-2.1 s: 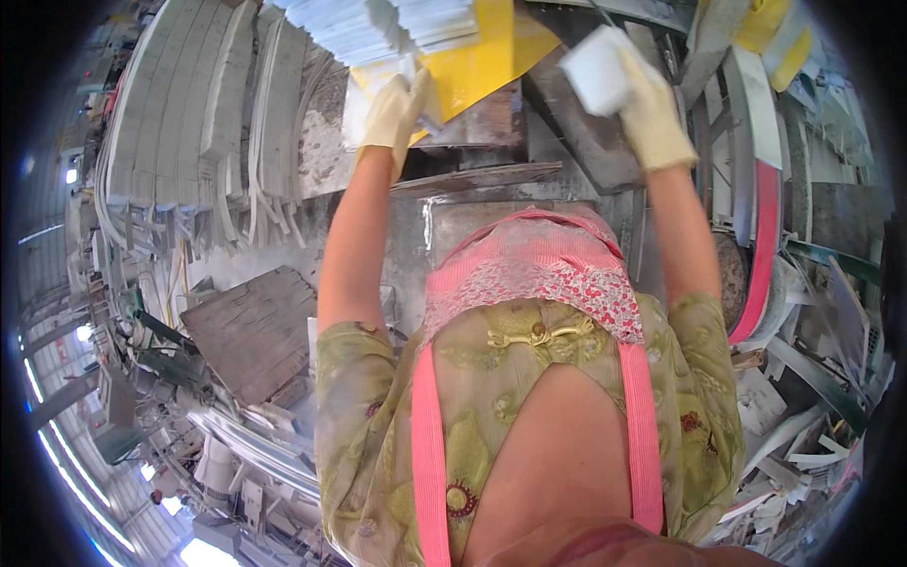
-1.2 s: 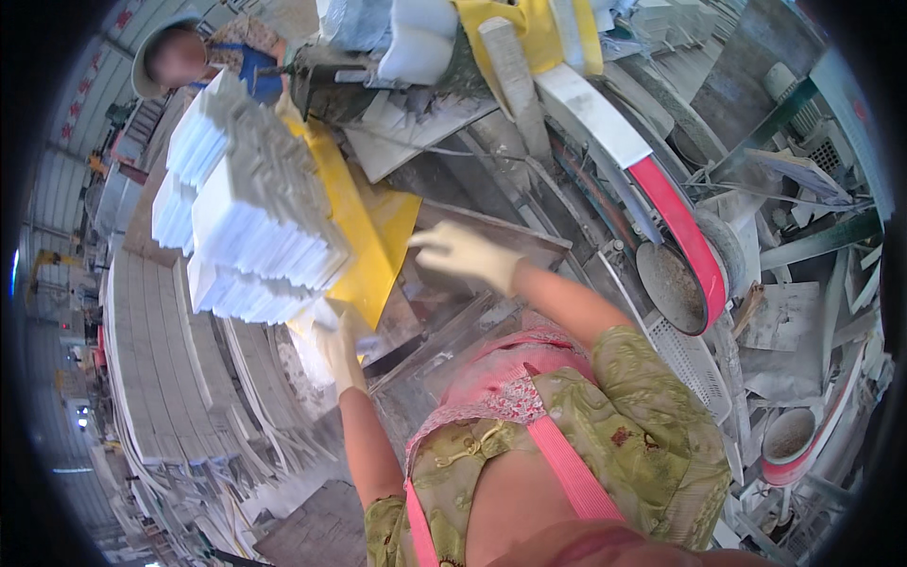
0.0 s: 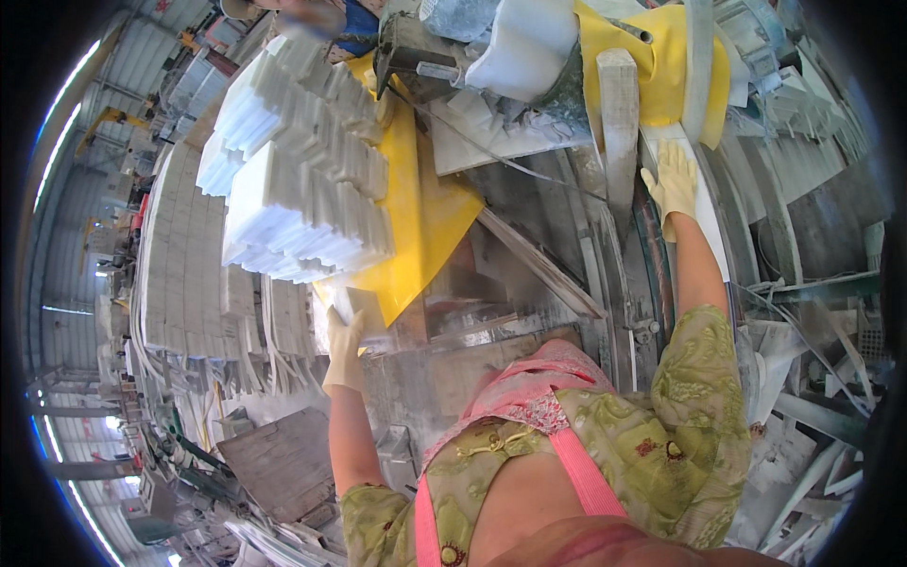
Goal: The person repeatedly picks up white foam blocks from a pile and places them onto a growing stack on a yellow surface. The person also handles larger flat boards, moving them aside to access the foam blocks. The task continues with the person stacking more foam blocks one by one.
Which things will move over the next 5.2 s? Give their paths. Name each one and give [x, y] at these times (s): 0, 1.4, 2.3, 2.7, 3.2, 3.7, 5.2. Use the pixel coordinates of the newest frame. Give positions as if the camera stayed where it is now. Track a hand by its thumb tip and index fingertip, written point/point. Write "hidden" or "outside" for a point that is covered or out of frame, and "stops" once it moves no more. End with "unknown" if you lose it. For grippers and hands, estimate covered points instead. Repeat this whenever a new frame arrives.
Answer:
white square tiles: [666, 149] [712, 303] [707, 270] [501, 258] [378, 295] hidden hidden
white square tiles: hidden hidden hidden [689, 261] [689, 261] [689, 261] [710, 280]
left hand: [361, 311]/[336, 302] [359, 293]/[333, 283] [365, 298]/[343, 290] [373, 295]/[348, 289] [365, 288]/[356, 284] [367, 299]/[340, 290] [353, 298]/[338, 287]
right hand: [646, 171]/[665, 140] [716, 329]/[724, 299] [703, 280]/[717, 253] [511, 255]/[501, 263] [365, 310]/[375, 288] [390, 318]/[387, 287] [710, 276]/[715, 232]

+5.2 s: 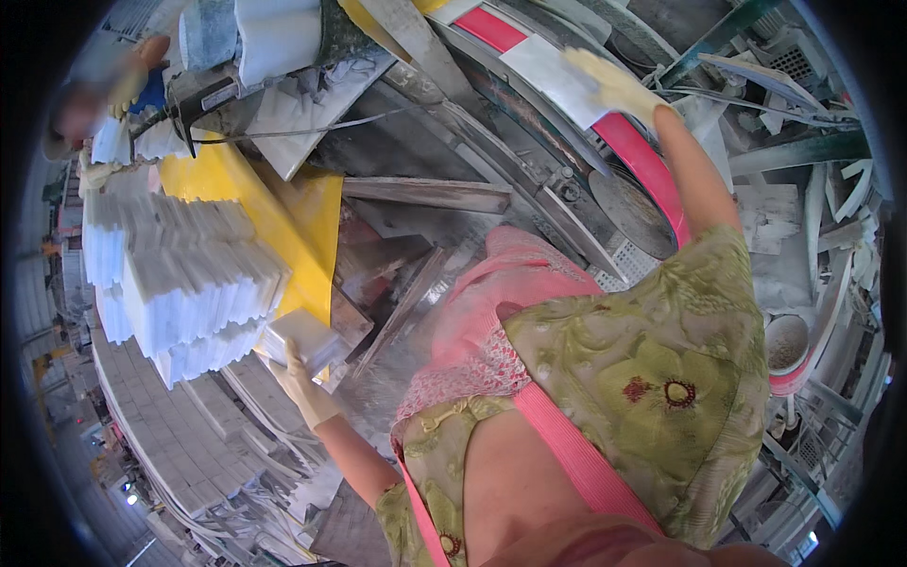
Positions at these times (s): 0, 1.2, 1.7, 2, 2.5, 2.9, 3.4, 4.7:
bundle of white square tiles: [300, 340] [287, 341] [291, 326] [294, 312] [286, 330] [305, 341] [293, 332] [292, 317]
white square tiles: [581, 94] [532, 47] [283, 347] hidden hidden hidden hidden hidden
white square tiles: hidden hidden hidden hidden [458, 17] [459, 18] [493, 42] [305, 308]
left hand: [286, 336]/[274, 338] [292, 330]/[278, 325] [296, 321]/[294, 328] [312, 312]/[296, 327] [308, 318]/[266, 340] [302, 345]/[273, 365] [313, 325]/[281, 351] [310, 303]/[281, 334]
right hand: [581, 93]/[558, 54] [537, 61]/[532, 45] [302, 303]/[302, 285] [320, 334]/[309, 292] [420, 102]/[420, 89] [449, 21]/[463, 3] [488, 49]/[491, 27] [317, 278]/[311, 271]

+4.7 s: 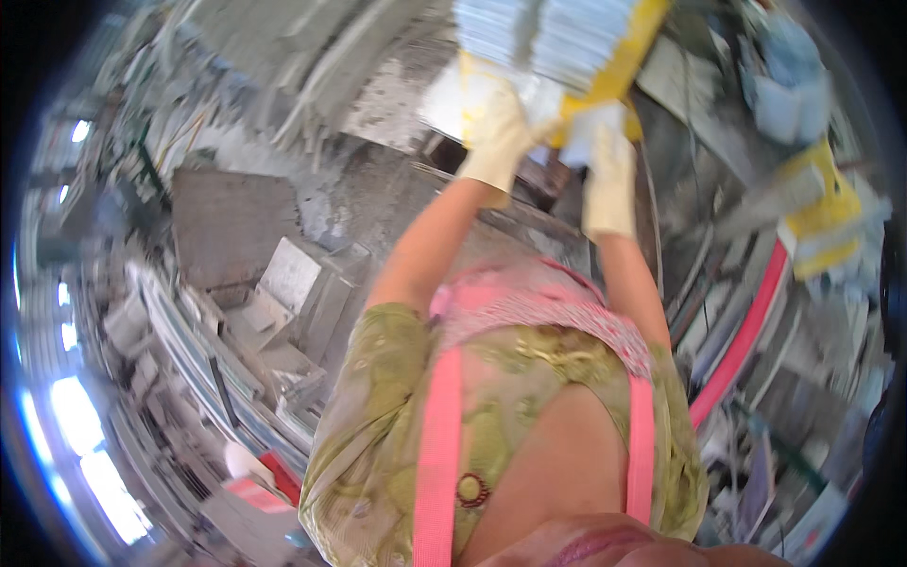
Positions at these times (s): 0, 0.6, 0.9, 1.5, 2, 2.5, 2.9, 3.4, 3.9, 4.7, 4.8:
bundle of white square tiles: [533, 102] [526, 124] [531, 119] [507, 115] [328, 104] [290, 83] [294, 66] [298, 65] [297, 55] stops
left hand: [560, 125]/[502, 87] [558, 114]/[508, 109] [551, 125]/[510, 111] [498, 122]/[490, 103] [327, 121]/[308, 112] [281, 94]/[278, 69] [276, 66]/[293, 44] [282, 61]/[295, 44] [281, 71]/[285, 53] [266, 108]/[271, 109] [265, 106]/[270, 107]
right hand: [604, 139]/[595, 126] [513, 153]/[549, 118] [517, 151]/[536, 132] [541, 155]/[526, 117] [344, 111]/[342, 105] [300, 93]/[299, 89] [295, 77]/[307, 67] [293, 80]/[316, 71] [290, 69]/[324, 53] [300, 49]/[312, 45] [300, 56]/[308, 46]

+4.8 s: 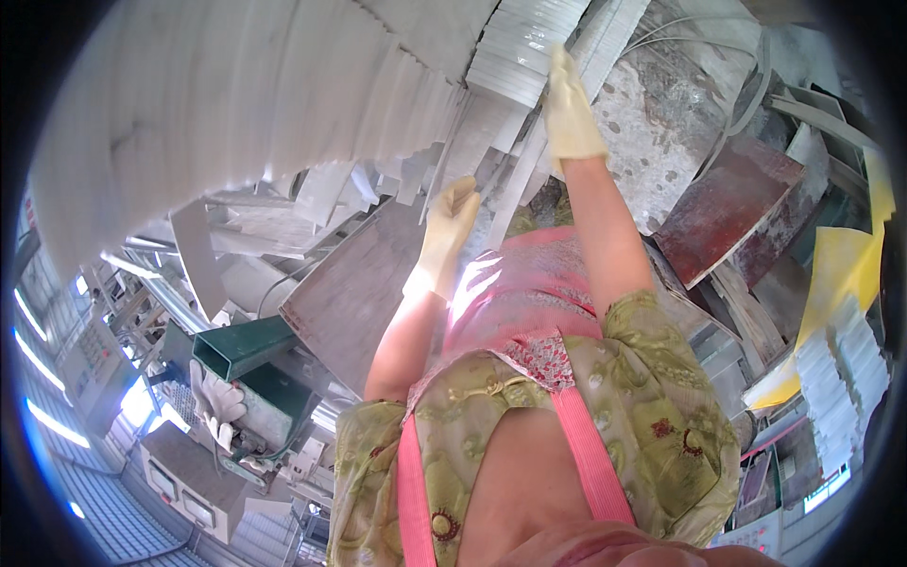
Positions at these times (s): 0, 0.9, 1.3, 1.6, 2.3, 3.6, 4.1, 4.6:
single white square tile: hidden hidden hidden hidden hidden [517, 127] [504, 147] [514, 185]
left hand: [474, 195]/[471, 180] [465, 201]/[463, 189] [464, 213]/[459, 203] [464, 200]/[462, 191] [492, 84]/[471, 65] [504, 124]/[489, 104] [478, 142]/[473, 130] [506, 187]/[504, 176]
right hand: [536, 80]/[541, 48] [555, 72]/[560, 43] [526, 101]/[536, 59] [523, 85]/[536, 74] [507, 103]/[521, 96] [535, 128]/[533, 134] [523, 135]/[517, 150] [579, 135]/[571, 142]

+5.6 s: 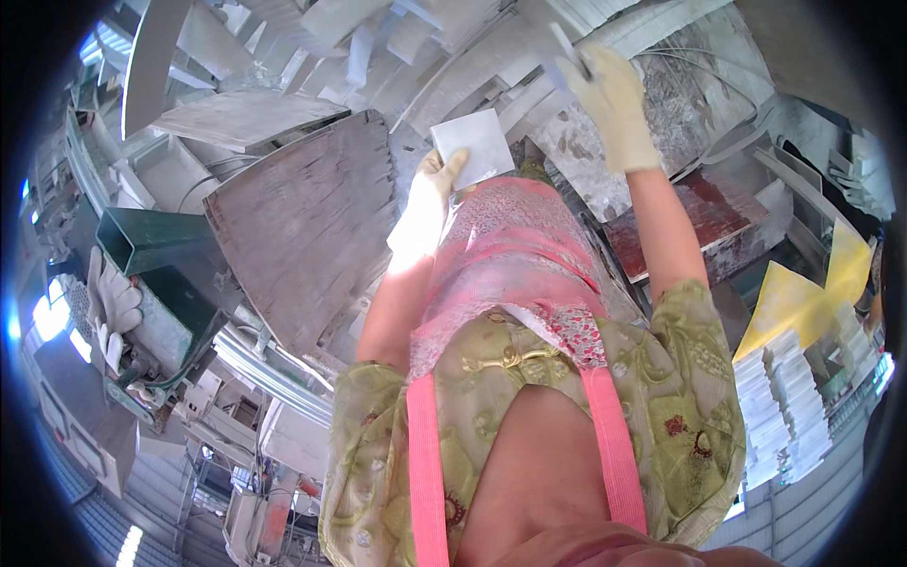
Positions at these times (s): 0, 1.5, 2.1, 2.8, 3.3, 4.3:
single white square tile: [473, 147] [451, 161] [492, 87] [516, 55] [512, 50] [517, 46]
white square tile: [570, 51] [552, 12] hidden hidden hidden hidden
left hand: [463, 151]/[467, 148] [448, 168]/[452, 163] [478, 94]/[480, 88] [508, 71]/[496, 90] [494, 75]/[495, 65] [450, 143]/[458, 145]
right hand: [569, 68]/[586, 71] [546, 3]/outside [609, 17]/[636, 0] [550, 85]/[565, 60] [542, 76]/[548, 39] [541, 74]/[549, 47]

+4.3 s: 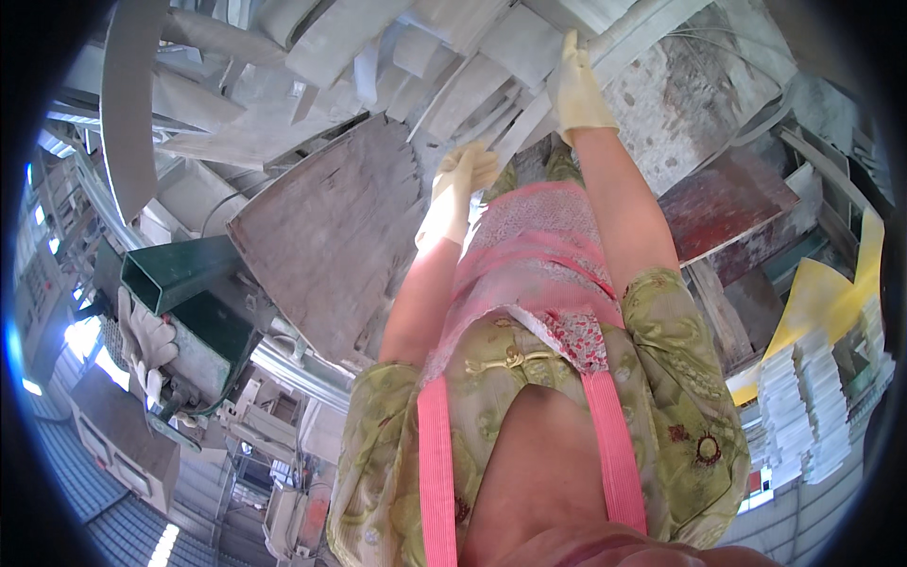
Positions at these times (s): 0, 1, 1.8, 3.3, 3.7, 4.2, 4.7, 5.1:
left hand: [471, 148]/[481, 147] [454, 174]/[458, 173] [456, 189]/[460, 185] [460, 186]/[459, 182] [608, 242]/[599, 225] [615, 252]/[606, 252] [644, 313]/[639, 305] [668, 331]/[664, 319]
right hand: [559, 67]/[565, 38] outside outside [659, 263]/[649, 262] [651, 316]/[652, 310] [664, 411]/[664, 406] [695, 433]/[705, 439] [703, 433]/[712, 434]

